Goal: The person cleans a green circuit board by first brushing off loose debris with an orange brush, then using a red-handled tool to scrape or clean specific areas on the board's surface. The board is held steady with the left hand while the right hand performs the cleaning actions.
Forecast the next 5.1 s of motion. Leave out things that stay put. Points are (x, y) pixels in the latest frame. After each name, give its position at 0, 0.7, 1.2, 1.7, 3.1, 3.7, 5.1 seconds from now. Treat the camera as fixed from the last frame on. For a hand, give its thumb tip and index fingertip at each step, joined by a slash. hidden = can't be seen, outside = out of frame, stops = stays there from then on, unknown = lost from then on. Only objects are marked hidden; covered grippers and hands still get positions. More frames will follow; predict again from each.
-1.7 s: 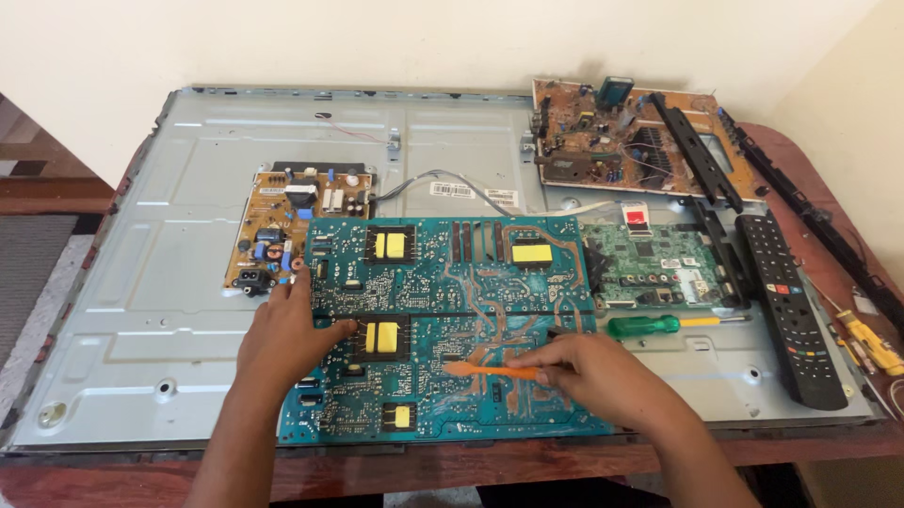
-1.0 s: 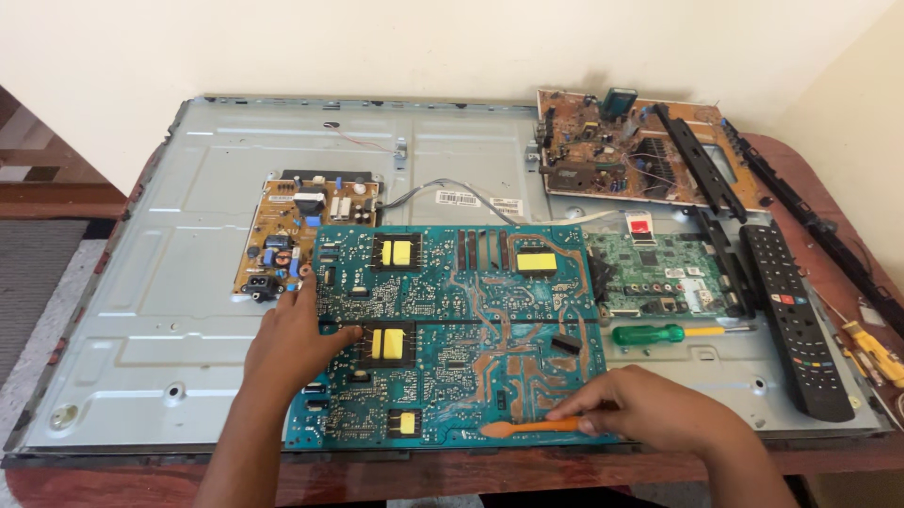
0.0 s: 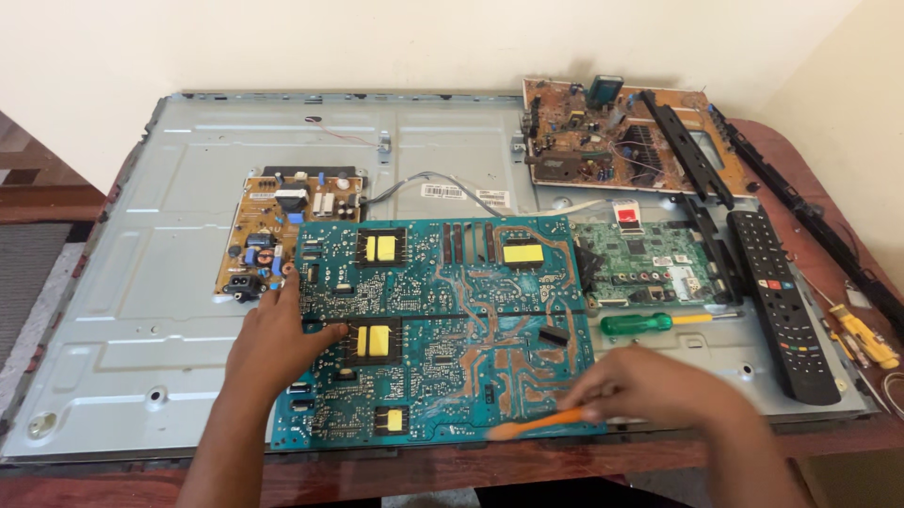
orange toothbrush: (544, 421) (634, 411) (642, 288) (616, 347) (617, 316) (604, 274) (506, 246)
right hand: (591, 421)/(566, 408) (662, 411)/(660, 400) (676, 313)/(662, 291) (649, 361)/(641, 355) (645, 338)/(639, 327) (627, 299)/(621, 277) (522, 282)/(519, 249)

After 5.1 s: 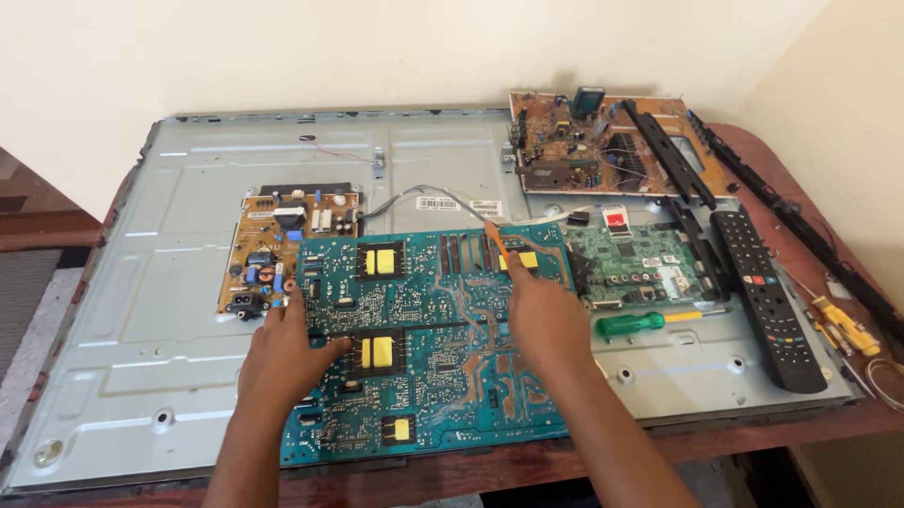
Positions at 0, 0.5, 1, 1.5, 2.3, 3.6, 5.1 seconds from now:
orange toothbrush: (503, 253) (520, 262) (508, 272) (515, 279) (587, 285) (513, 265) (506, 261)
left hand: (349, 347)/(289, 286) (347, 347)/(287, 285) (348, 346)/(288, 285) (348, 347)/(287, 285) (349, 346)/(289, 282) (349, 348)/(291, 286) (351, 352)/(307, 287)
right hand: (521, 288)/(516, 255) (555, 311)/(537, 265) (552, 331)/(530, 274) (552, 341)/(535, 282) (609, 330)/(584, 276) (551, 306)/(528, 272) (537, 288)/(518, 260)

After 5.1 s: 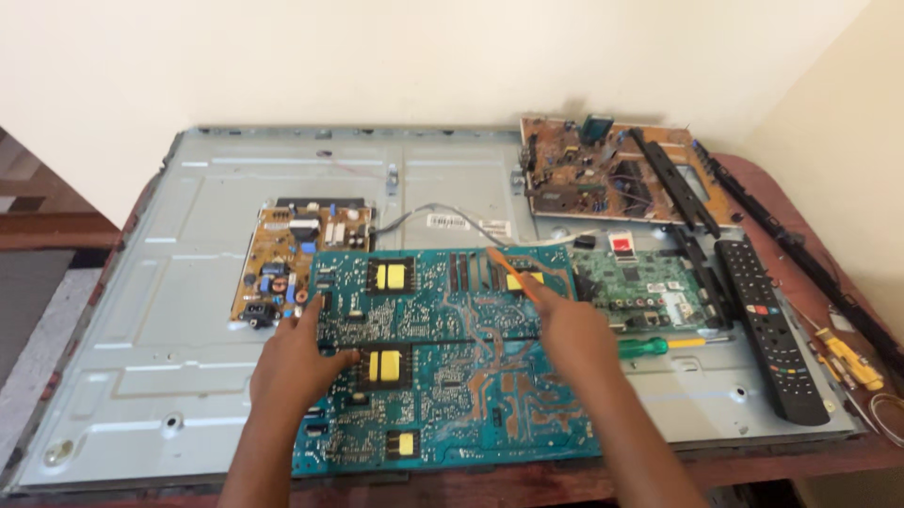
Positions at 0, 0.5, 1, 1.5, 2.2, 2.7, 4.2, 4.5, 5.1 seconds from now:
orange toothbrush: (513, 274) (487, 274) (473, 270) (468, 272) (414, 299) (434, 317) (422, 357) (499, 321) (480, 360)
right hand: (543, 301)/(525, 273) (520, 305)/(498, 268) (496, 294)/(483, 278) (497, 309)/(479, 271) (447, 335)/(434, 289) (472, 362)/(458, 312) (484, 408)/(438, 364) (542, 363)/(505, 324) (534, 387)/(495, 367)

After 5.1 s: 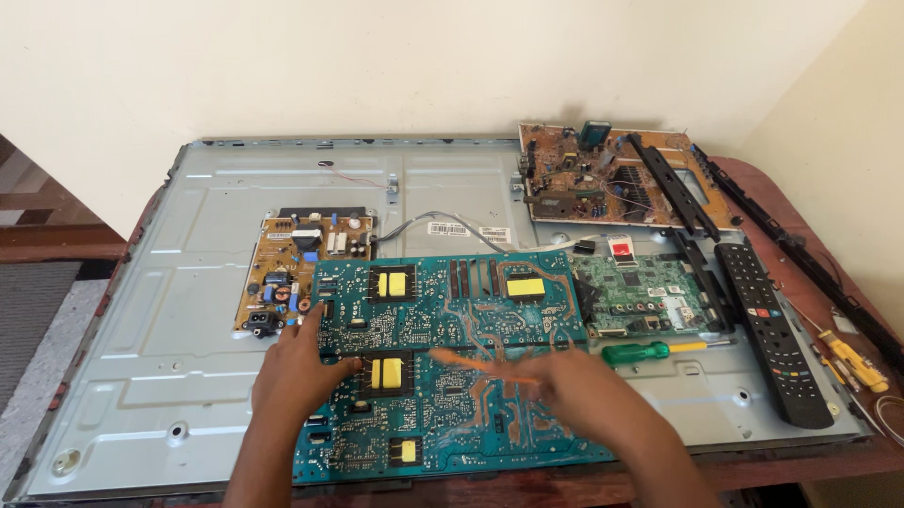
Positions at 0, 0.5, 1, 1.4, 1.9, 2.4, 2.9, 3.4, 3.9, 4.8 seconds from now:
orange toothbrush: (483, 367) (438, 361) (421, 364) (413, 304) (388, 316) (387, 320) (389, 316) (424, 321) (434, 319) (392, 318)
left hand: (359, 370)/(318, 306) (360, 369)/(317, 307) (359, 370)/(315, 310) (358, 370)/(316, 309) (359, 367)/(317, 308) (357, 370)/(314, 309) (360, 369)/(316, 308) (358, 368)/(315, 309) (358, 367)/(316, 307) (389, 349)/(389, 325)
right hand: (537, 393)/(498, 374) (503, 394)/(446, 367) (477, 395)/(428, 366) (459, 350)/(415, 300) (424, 361)/(401, 315) (414, 375)/(398, 324) (421, 366)/(402, 315) (471, 364)/(429, 320) (471, 376)/(446, 325) (380, 401)/(402, 326)

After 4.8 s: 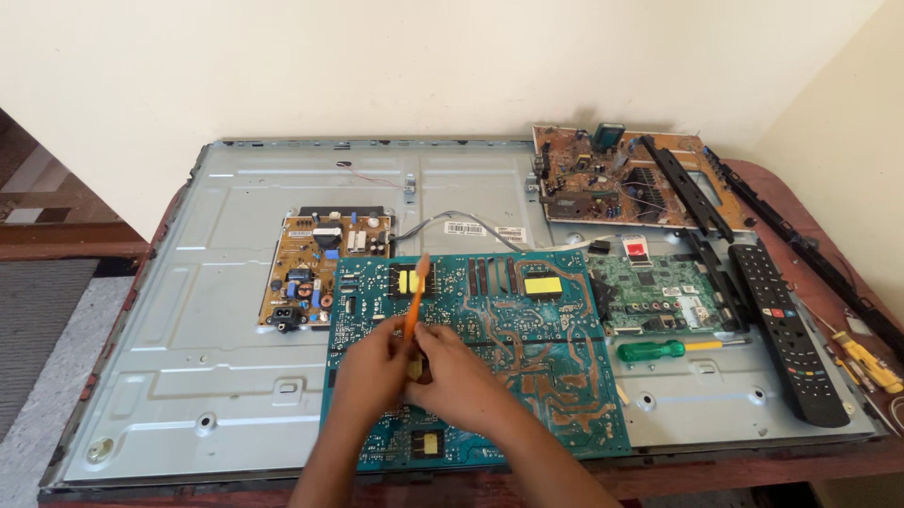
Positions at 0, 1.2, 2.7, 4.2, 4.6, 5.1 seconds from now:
orange toothbrush: (412, 312) (322, 297) (339, 333) (292, 335) (276, 371) (282, 370)
left hand: (409, 343)/(408, 320) (306, 328)/(319, 293) (319, 363)/(326, 334) (260, 363)/(263, 344) (245, 393)/(254, 374) (254, 394)/(264, 371)
right hand: (402, 392)/(422, 320) (442, 382)/(449, 327) (447, 377)/(450, 328) stops

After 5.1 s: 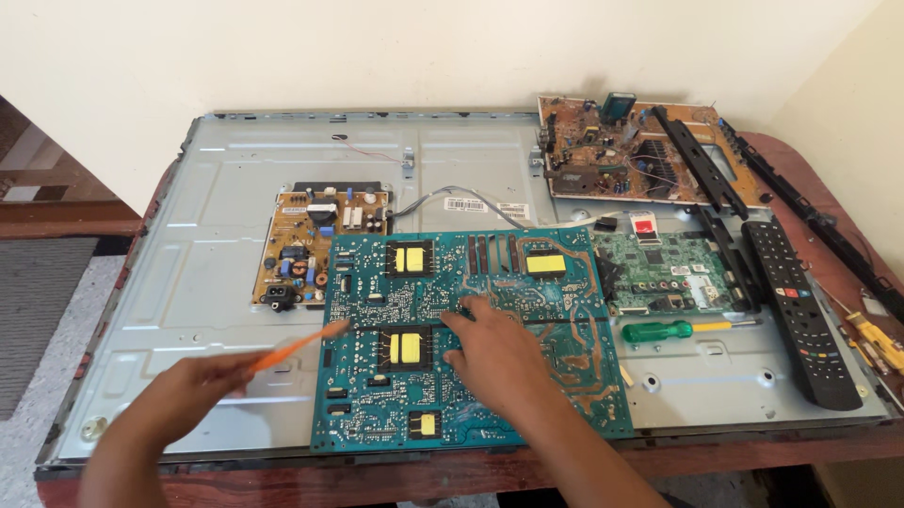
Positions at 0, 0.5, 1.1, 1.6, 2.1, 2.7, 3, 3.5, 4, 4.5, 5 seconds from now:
orange toothbrush: (282, 353) (312, 353) (321, 313) (331, 306) (367, 350) (348, 364) (304, 372) (301, 383) (295, 361) (305, 335) (299, 340)
left hand: (255, 376)/(264, 354) (281, 372)/(291, 354) (283, 343)/(289, 321) (295, 336)/(301, 312) (345, 359)/(343, 348) (321, 368)/(320, 360) (278, 377)/(279, 371) (272, 390)/(276, 381) (269, 371)/(266, 364) (267, 358)/(263, 351) (263, 359)/(260, 354)

